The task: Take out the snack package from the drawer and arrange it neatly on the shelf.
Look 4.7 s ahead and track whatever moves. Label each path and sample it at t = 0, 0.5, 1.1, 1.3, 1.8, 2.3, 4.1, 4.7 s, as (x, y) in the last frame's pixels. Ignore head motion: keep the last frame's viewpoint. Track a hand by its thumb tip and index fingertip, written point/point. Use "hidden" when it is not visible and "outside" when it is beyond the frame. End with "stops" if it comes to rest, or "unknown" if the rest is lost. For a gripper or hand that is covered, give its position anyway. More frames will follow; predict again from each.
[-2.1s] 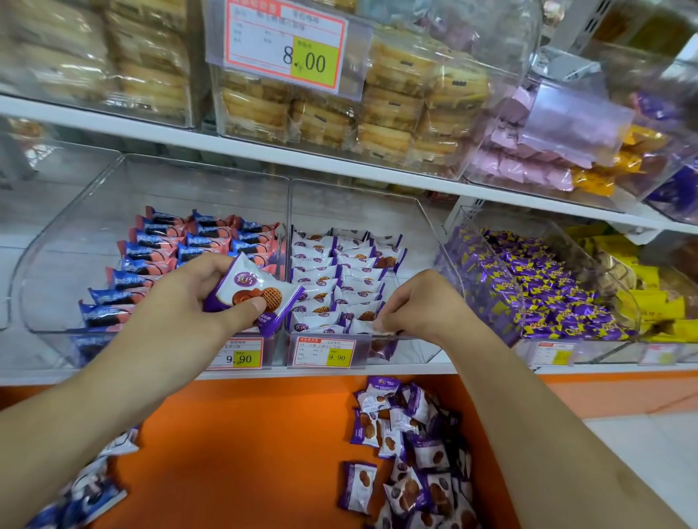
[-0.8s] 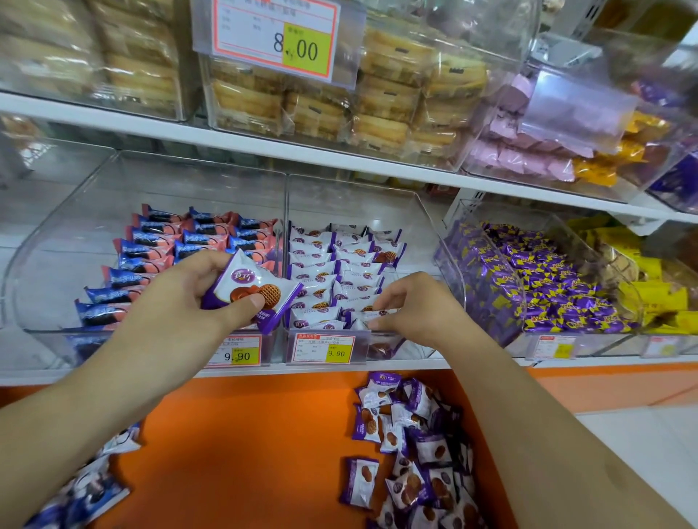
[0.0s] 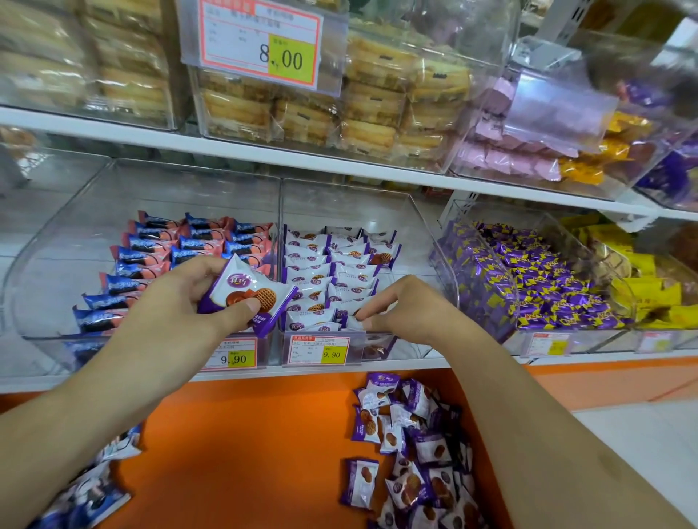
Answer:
purple and white cookie packet: (249, 296) (251, 295) (349, 307) (393, 280) (395, 248) (391, 257) (387, 261) (387, 261)
purple and white cookie packet: (361, 482) (361, 482) (361, 482) (361, 482) hidden hidden (365, 480) (340, 469)
left hand: (261, 304)/(248, 275) (263, 301)/(253, 275) (343, 307)/(341, 297) (391, 283)/(388, 263) (390, 249)/(392, 241) (385, 259)/(389, 249) (371, 489)/(370, 445) (351, 478)/(340, 462)
right hand: (366, 321)/(358, 314) (379, 307)/(365, 310) (362, 306)/(369, 285) (423, 289)/(423, 263) (450, 293)/(444, 268) (452, 291)/(440, 271) (438, 452)/(425, 427) (420, 457)/(432, 453)

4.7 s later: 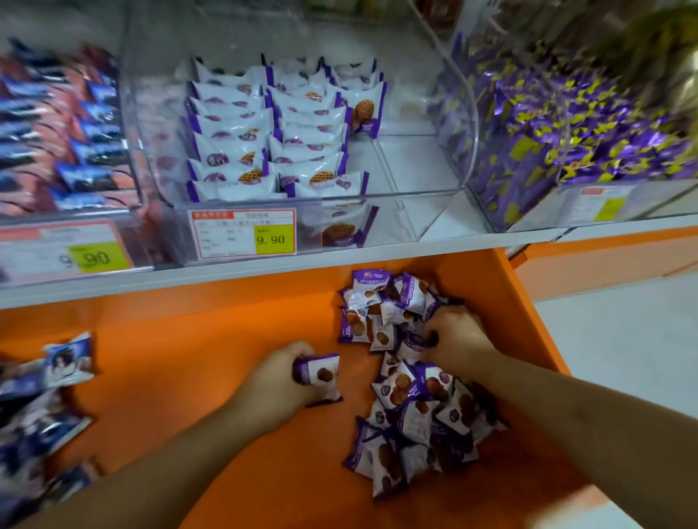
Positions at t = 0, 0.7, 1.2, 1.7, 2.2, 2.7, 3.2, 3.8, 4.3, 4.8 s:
purple and white cookie packet: (318, 377) (193, 324) outside outside outside outside (285, 76) (376, 94) (368, 116) (368, 130)
purple and white cookie packet: (416, 345) (264, 363) (146, 242) (102, 131) (83, 184) (140, 183) (462, 80) (488, 120) (475, 126) (467, 130)
left hand: (332, 385)/(318, 370) (154, 380)/(130, 343) unknown
right hand: (414, 355)/(428, 349) (217, 371)/(258, 346) unknown

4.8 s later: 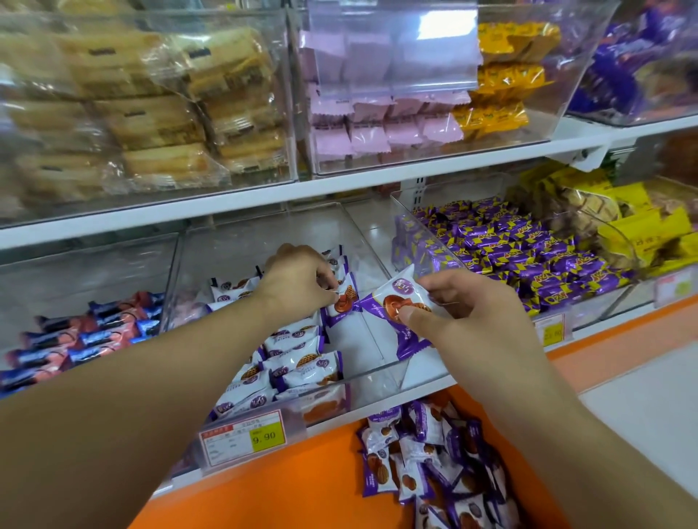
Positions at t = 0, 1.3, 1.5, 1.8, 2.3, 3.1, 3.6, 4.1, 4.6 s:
purple and white cookie packet: (402, 310) (348, 310) (348, 314) (346, 309) (344, 311) stops
purple and white cookie packet: hidden hidden hidden hidden hidden (480, 477) (437, 488) outside (131, 518)
left hand: (336, 296)/(336, 289) (337, 302)/(340, 301) (344, 304)/(338, 299) (343, 300)/(332, 300) (364, 331)/(368, 323) outside/(422, 523) outside/(369, 519) outside outside/(65, 521)
right hand: (396, 306)/(413, 289) (409, 319)/(394, 276) (406, 318)/(393, 277) (407, 320)/(392, 279) (422, 334)/(413, 305) (489, 498)/(469, 466) (457, 494)/(444, 477) outside outside/(141, 498)

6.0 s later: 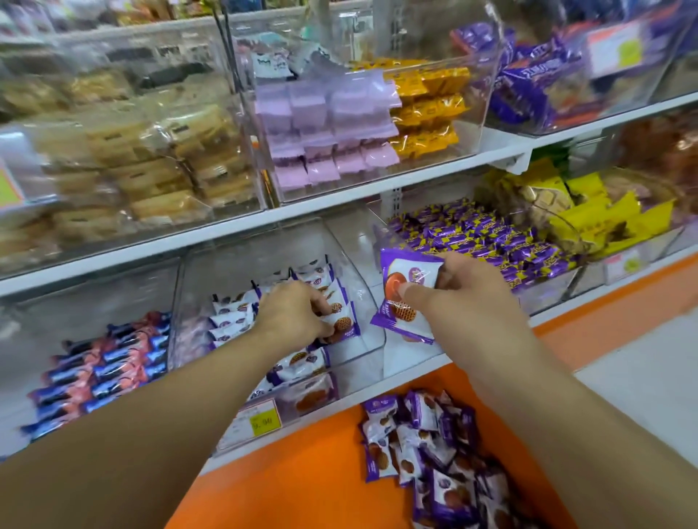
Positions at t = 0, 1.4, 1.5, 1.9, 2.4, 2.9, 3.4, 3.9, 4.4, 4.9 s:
purple and white cookie packet: (407, 294) (337, 317) (341, 323) (349, 342) (348, 341) (346, 330) stops
purple and white cookie packet: outside outside outside outside outside outside outside outside (146, 491) (143, 475)
purple and white cookie packet: (452, 494) (452, 494) (452, 494) (452, 494) (452, 494) (452, 494) (446, 503) (395, 489) (216, 482) (203, 457)
left hand: (334, 328)/(329, 314) (327, 319)/(322, 309) (334, 325)/(329, 317) (339, 331)/(340, 328) (341, 329)/(333, 327) (389, 489)/(387, 493) outside outside/(324, 516) (141, 468)/(176, 451) (157, 446)/(175, 408)
right hand: (401, 279)/(418, 293) (375, 313)/(364, 276) (376, 314)/(364, 277) (378, 314)/(364, 280) (387, 320)/(374, 288) (435, 427)/(423, 421) (448, 510)/(440, 480) (383, 484)/(384, 467) (214, 460)/(232, 419) (250, 448)/(201, 428)

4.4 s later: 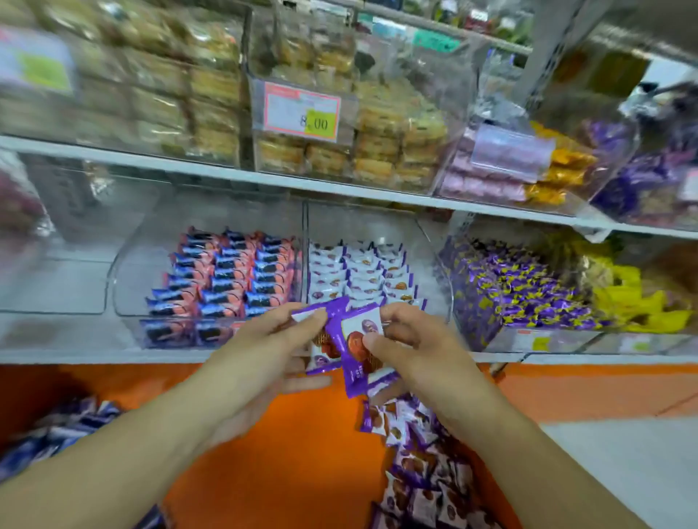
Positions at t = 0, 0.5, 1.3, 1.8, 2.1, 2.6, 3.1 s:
purple and white cookie packet: (321, 336) (311, 326) (392, 296) (425, 307) (421, 308) (417, 318) (420, 319)
purple and white cookie packet: (364, 348) (357, 331) (407, 306) (424, 317) (421, 323) (414, 334) (419, 335)
left hand: (330, 320)/(328, 324) (321, 315)/(332, 299) (408, 308)/(400, 281) (426, 323)/(426, 299) (424, 322)/(420, 302) (414, 326)/(419, 309) (410, 304)/(415, 295)
right hand: (365, 335)/(369, 319) (376, 341)/(359, 315) (467, 303)/(463, 295) (472, 302)/(471, 294) (454, 297)/(455, 287) (457, 300)/(454, 281) (466, 309)/(459, 289)

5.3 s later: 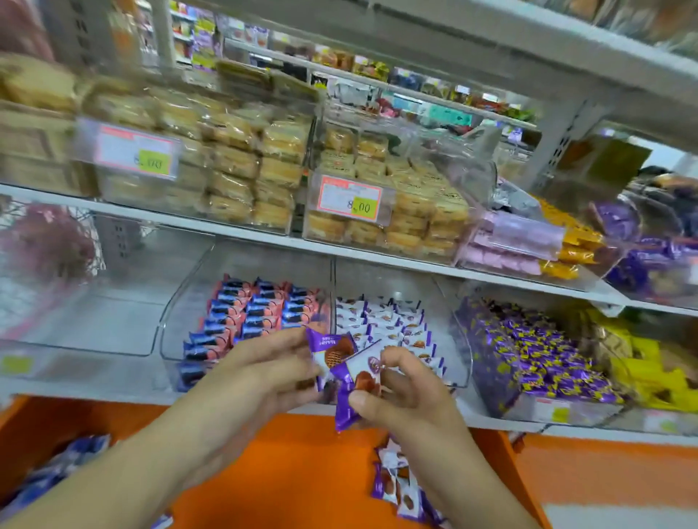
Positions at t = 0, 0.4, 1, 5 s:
purple and white cookie packet: (332, 356) (309, 342) (321, 362) hidden
left hand: (331, 372)/(334, 337) (299, 353)/(307, 325) (321, 376)/(322, 353) (392, 493)/(395, 447)
right hand: (342, 406)/(365, 368) (351, 383)/(364, 351) (361, 377)/(371, 357) (425, 481)/(431, 435)

